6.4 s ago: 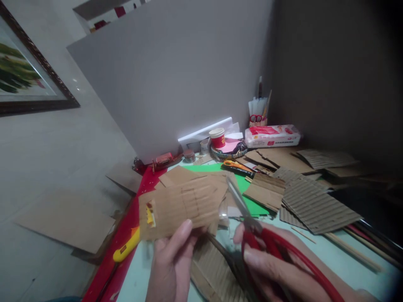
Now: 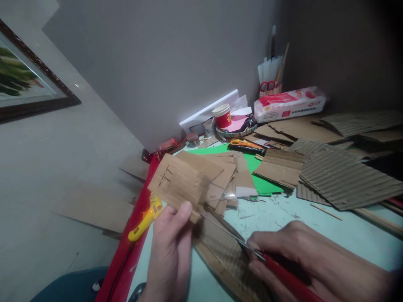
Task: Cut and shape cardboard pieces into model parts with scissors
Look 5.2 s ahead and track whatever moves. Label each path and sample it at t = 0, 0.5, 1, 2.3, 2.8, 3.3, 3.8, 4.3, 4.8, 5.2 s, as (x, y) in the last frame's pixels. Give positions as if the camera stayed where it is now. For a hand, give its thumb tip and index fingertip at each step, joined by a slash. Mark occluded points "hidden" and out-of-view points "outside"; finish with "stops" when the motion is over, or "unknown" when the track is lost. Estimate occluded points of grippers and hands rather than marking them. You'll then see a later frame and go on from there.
red-handled scissors: (258, 254) (259, 254) (259, 254) (255, 215) (282, 198) (318, 165) (349, 155) (321, 164) (324, 178) (329, 178)
cardboard piece with cut-out window: (179, 186) (177, 185) (179, 187) hidden (254, 164) (251, 155) (248, 146) (244, 134) (243, 185) (240, 206)

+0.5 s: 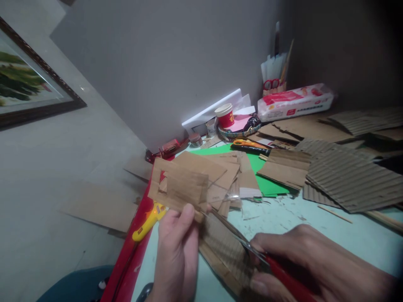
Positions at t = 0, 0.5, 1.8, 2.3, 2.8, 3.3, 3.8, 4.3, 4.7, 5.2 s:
red-handled scissors: (263, 257) (264, 256) (259, 216) (287, 200) (325, 166) (359, 155) (328, 165) (332, 180) (337, 180) (334, 183)
cardboard piece with cut-out window: (179, 186) (181, 188) hidden (258, 165) (254, 156) (251, 147) (246, 135) (246, 187) (243, 208) (247, 222)

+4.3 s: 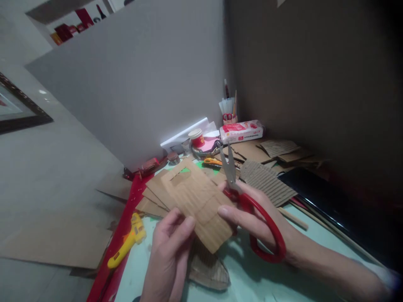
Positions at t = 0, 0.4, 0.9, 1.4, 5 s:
red-handled scissors: (238, 195) (238, 195) (238, 197) (229, 226) (215, 246)
cardboard piece with cut-out window: (198, 203) (195, 218) (194, 227) (216, 271) (171, 227)
left hand: (195, 214)/(195, 199) (205, 229)/(203, 197) unknown
right hand: (213, 210)/(218, 200) (215, 207)/(220, 203) (218, 228)/(214, 198) (217, 253)/(212, 226) (205, 278)/(214, 277)

